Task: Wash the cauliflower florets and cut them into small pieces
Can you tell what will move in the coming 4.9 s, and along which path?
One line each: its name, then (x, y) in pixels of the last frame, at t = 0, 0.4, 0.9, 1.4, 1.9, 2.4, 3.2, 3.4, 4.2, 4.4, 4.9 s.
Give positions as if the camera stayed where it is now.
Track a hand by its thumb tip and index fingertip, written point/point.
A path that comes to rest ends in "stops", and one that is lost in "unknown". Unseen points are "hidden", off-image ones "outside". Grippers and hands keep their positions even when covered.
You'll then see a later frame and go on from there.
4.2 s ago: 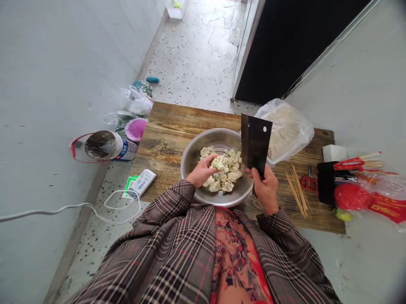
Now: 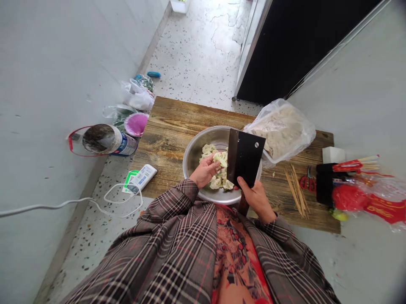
black cleaver with wooden handle: (244, 161) (243, 162) (237, 160) (236, 159) (222, 165) (230, 167) (232, 174) (234, 171) (236, 169) (244, 166) (240, 164)
small cauliflower floret: (219, 160) (220, 161) (221, 160) (220, 161) (218, 167) (218, 168) (222, 175) (224, 172) (224, 171) (224, 169) (224, 165)
left hand: (222, 163)/(223, 153) (223, 165)/(225, 160) (227, 165)/(229, 156) (225, 165)/(226, 157) (225, 170)/(224, 163) (226, 173)/(227, 168) (231, 184)/(236, 175) (235, 177)/(236, 172) (230, 177)/(232, 172) (228, 175)/(231, 170) (227, 172)/(231, 164)
right hand: (237, 178)/(235, 186) (237, 177)/(236, 187) (234, 177)/(230, 176) (232, 176)/(229, 176) (226, 183)/(222, 172) (229, 181)/(230, 189) (235, 189)/(235, 195) (235, 187)/(233, 192) (236, 182)/(236, 191) (240, 179)/(241, 187) (237, 177)/(237, 184)

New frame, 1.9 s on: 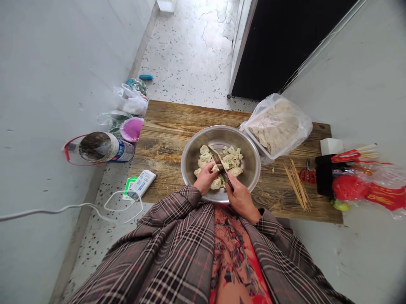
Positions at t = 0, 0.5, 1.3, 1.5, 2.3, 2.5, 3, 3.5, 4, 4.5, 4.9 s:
black cleaver with wooden handle: (220, 166) (229, 168) (231, 175) (233, 172) (235, 170) (242, 166) (238, 165) (266, 158) (258, 167) (255, 169) (258, 172)
small cauliflower floret: (216, 168) (216, 169) (221, 176) (222, 173) (223, 171) (223, 170) (222, 166) hidden hidden hidden hidden
left hand: (223, 171)/(222, 164) (224, 174)/(225, 168) (230, 185)/(234, 174) (234, 176)/(235, 172) (229, 177)/(231, 172) (227, 175)/(229, 170) (226, 172)/(229, 164) (223, 172)/(225, 164) (213, 157)/(222, 154) (220, 159)/(228, 159) (218, 156)/(221, 150)
right hand: (225, 184)/(220, 173) (228, 182)/(230, 189) (235, 189)/(235, 195) (235, 187)/(233, 192) (235, 182)/(236, 190) (239, 178)/(241, 186) (236, 177)/(236, 184) (255, 170)/(254, 170) (249, 176)/(247, 182) (247, 180)/(245, 183) (250, 183)/(248, 184)

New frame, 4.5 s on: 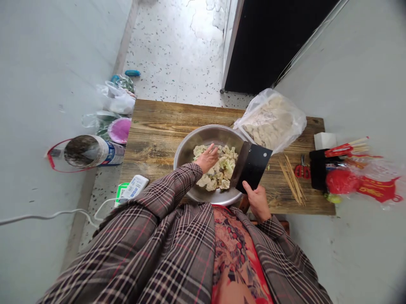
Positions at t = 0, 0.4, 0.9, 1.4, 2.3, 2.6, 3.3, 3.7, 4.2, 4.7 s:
black cleaver with wooden handle: (251, 170) (254, 174) (246, 175) (245, 177) (231, 179) (206, 171) stops
large cauliflower floret: hidden (213, 153) (203, 156) (208, 163) (208, 172) (208, 173) (203, 173) (208, 178) (207, 174) (194, 171)
left hand: (214, 161)/(223, 160) (212, 158)/(216, 151) (196, 148)/(203, 150) (200, 156)/(205, 154) (208, 181)/(209, 162) (210, 177)/(210, 159) (209, 181)/(210, 172) (213, 185)/(214, 178) (214, 180)/(214, 173) (195, 171)/(199, 162)
right hand: (243, 182)/(241, 185) (246, 186)/(244, 186) (240, 187)/(238, 184) (239, 188)/(237, 185) (241, 177)/(240, 167) (220, 176)/(215, 167) (212, 176)/(213, 175) (216, 180)/(218, 180) (213, 179)/(216, 177) (224, 168)/(215, 168)

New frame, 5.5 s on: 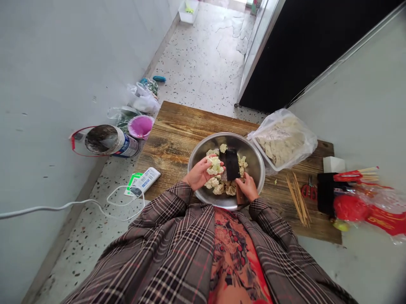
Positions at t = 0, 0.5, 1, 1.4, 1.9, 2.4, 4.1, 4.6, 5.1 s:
black cleaver with wooden handle: (233, 168) (235, 171) (285, 169) (231, 180) (225, 187) (227, 182) (239, 171) (222, 190) (224, 189)
large cauliflower floret: (214, 165) (214, 165) (221, 166) (219, 168) (224, 168) (223, 170) (220, 167) (221, 168) (222, 170)
left hand: (214, 163)/(216, 157) (214, 165)/(217, 158) (224, 173)/(224, 161) (224, 175)/(224, 162) (227, 175)/(230, 164) (227, 180)/(229, 166) (223, 171)/(223, 159) (221, 176)/(223, 162) (223, 180)/(225, 162)
right hand: (238, 180)/(242, 174) (238, 182)/(239, 186) (257, 195)/(257, 192) (242, 195)/(234, 179) (244, 198)/(231, 176) (239, 194)/(228, 176) (240, 191)/(234, 178) (242, 199)/(228, 178) (240, 197)/(227, 178)

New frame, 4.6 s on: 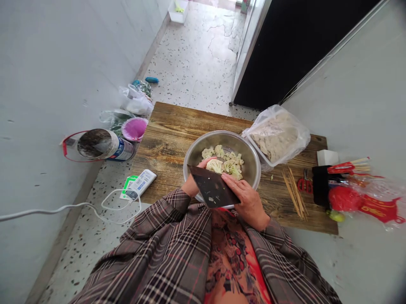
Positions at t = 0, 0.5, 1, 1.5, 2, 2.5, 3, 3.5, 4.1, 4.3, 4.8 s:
black cleaver with wooden handle: (215, 187) (216, 186) (215, 184) (216, 182) (237, 168) (240, 169) (248, 164) (226, 168) (271, 157) (262, 156) (255, 163)
large cauliflower floret: (215, 166) (216, 168) (216, 169) (216, 169) (215, 173) (217, 176) (219, 179) (216, 173) (207, 179) (212, 174) (213, 171)
left hand: (215, 175)/(217, 160) (217, 178)/(219, 160) (217, 180)/(219, 164) (220, 180)/(223, 167) (219, 180)/(223, 168) (216, 180)/(222, 169) (218, 181)/(222, 173) (227, 180)/(225, 168) (214, 178)/(216, 170) (211, 171)/(215, 165) (214, 171)/(216, 166)
right hand: (237, 196)/(222, 176) (235, 195)/(221, 176) (234, 196)/(220, 176) (232, 192)/(221, 175) (231, 184)/(231, 193) (234, 183)/(233, 189) (239, 179)/(238, 187) (230, 183)/(228, 191) (253, 171)/(251, 178) (249, 171)/(245, 175) (246, 180)/(245, 185)

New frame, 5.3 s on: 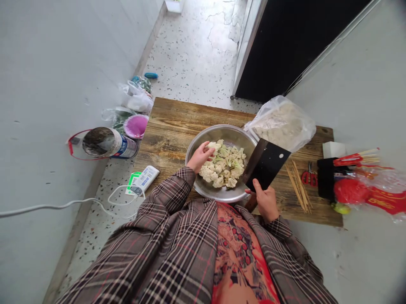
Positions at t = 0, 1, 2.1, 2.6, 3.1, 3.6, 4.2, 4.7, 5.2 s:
black cleaver with wooden handle: (265, 167) (246, 165) (234, 166) (237, 165) (236, 164) (228, 163) (227, 160) (249, 152) (250, 161)
white cauliflower floret: (213, 148) (210, 161) (215, 163) (216, 162) (218, 164) (216, 168) (216, 167) hidden hidden
left hand: (215, 149)/(212, 143) (213, 163)/(213, 151) (215, 163)/(216, 158) (216, 162)/(217, 155) (218, 166)/(220, 158) (221, 170)/(220, 163) (224, 170)/(222, 168) (207, 147)/(207, 141) (217, 152)/(213, 150)
right hand: (253, 180)/(251, 186) (239, 179)/(239, 182) (233, 182)/(236, 193) (234, 182)/(238, 194) (233, 179)/(236, 188) (228, 179)/(227, 181) (233, 173)/(230, 169) (243, 163)/(243, 167) (244, 171)/(244, 176)

